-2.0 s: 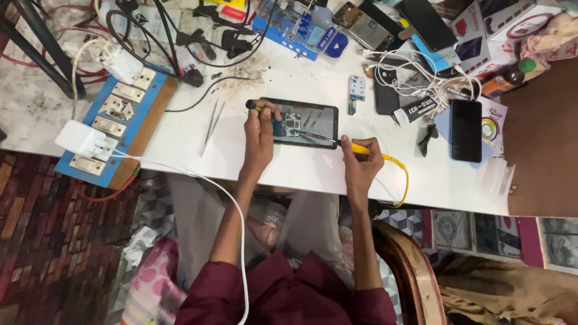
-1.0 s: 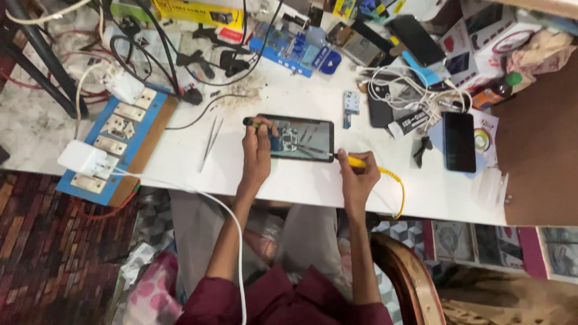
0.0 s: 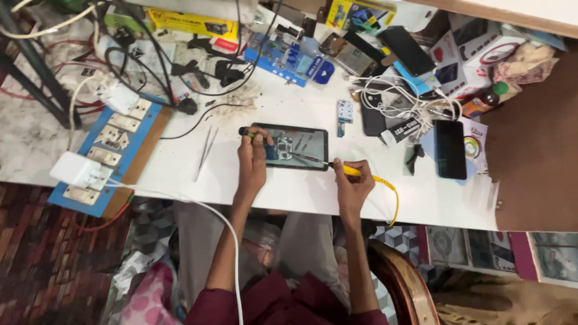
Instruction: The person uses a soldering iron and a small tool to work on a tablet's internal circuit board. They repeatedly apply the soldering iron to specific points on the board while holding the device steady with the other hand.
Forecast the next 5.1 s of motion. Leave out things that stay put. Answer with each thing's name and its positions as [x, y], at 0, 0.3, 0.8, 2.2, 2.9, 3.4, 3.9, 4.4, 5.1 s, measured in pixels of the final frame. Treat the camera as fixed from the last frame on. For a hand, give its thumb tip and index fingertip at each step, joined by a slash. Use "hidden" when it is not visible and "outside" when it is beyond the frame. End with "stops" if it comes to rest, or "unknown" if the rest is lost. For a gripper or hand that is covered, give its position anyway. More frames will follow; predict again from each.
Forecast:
yellow soldering iron: [341, 167] [340, 168] [340, 166] [342, 148] [351, 142] [338, 149] [332, 149] stops
small black and green screwdriver: [252, 135] [252, 135] [253, 135] [332, 149] [354, 143] [339, 152] [335, 154] stops
left hand: [258, 133]/[266, 136] [258, 133]/[267, 136] [259, 135]/[268, 135] [349, 158]/[344, 142] [339, 147]/[353, 132] [331, 153]/[346, 142] [324, 156]/[342, 143] stops
right hand: [337, 159]/[343, 168] [337, 160]/[344, 169] [337, 159]/[344, 168] [328, 142]/[333, 143] [332, 231]/[335, 195] [441, 135]/[478, 140] [432, 137]/[462, 147] [432, 136]/[466, 143] [449, 128]/[489, 138]

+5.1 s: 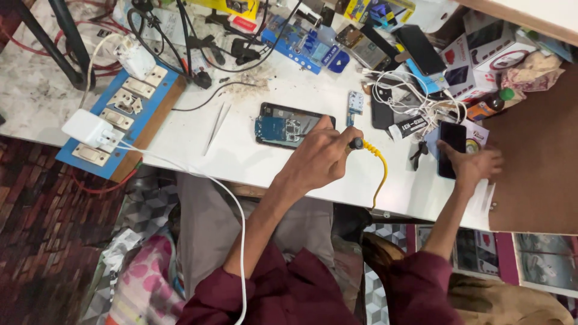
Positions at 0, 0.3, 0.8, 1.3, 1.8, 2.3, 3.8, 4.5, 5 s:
yellow soldering iron: [349, 139] [352, 138] [349, 141] [343, 139] [358, 147] [356, 150] stops
small black and green screwdriver: [351, 144] [354, 138] [351, 140] [268, 128] [271, 115] [264, 116] [270, 120] stops
left hand: [338, 147]/[359, 135] [346, 145]/[359, 133] [355, 151]/[361, 122] [273, 115]/[278, 119] [273, 110]/[281, 117] [266, 111]/[275, 116] [268, 111]/[275, 118] [271, 113]/[278, 122] [273, 113]/[280, 120]
right hand: [456, 135]/[493, 149] [439, 180]/[433, 201] [325, 142]/[331, 133] [335, 128]/[333, 145] [355, 138]/[353, 142] [358, 141]/[355, 154] [356, 143]/[353, 158] stops

